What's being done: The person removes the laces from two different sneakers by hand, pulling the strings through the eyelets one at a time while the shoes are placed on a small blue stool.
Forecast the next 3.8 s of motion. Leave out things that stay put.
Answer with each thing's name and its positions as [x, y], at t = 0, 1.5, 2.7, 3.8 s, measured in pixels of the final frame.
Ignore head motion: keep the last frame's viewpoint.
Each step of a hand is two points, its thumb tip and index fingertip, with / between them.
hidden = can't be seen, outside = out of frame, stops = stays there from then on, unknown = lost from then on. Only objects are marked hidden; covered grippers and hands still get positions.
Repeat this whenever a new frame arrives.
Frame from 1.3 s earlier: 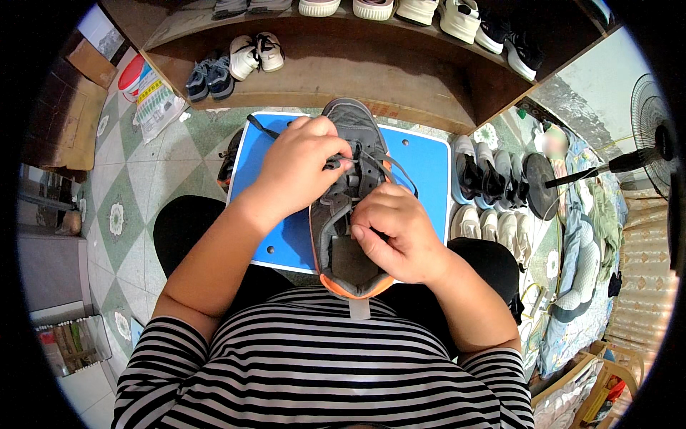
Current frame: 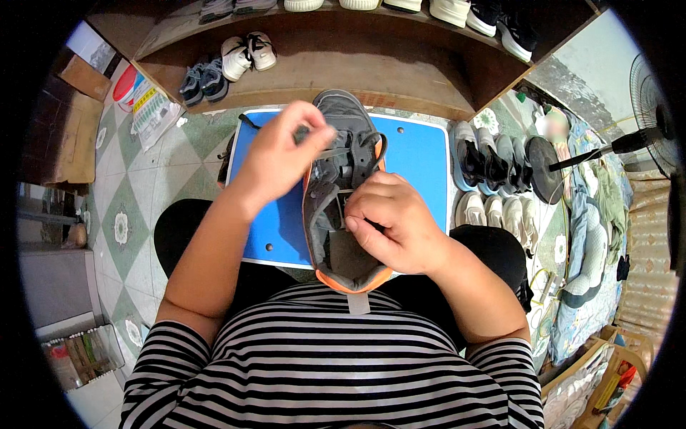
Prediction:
dark gray shoelace: [334, 150] [323, 141] [246, 158] [315, 158]
left hand: [326, 133]/[323, 130] [335, 139]/[330, 137] [224, 137]/[209, 110] [341, 222]/[344, 209]
right hand: [352, 227]/[359, 224] [355, 223]/[359, 223] [347, 169]/[345, 149] [370, 159]/[368, 140]

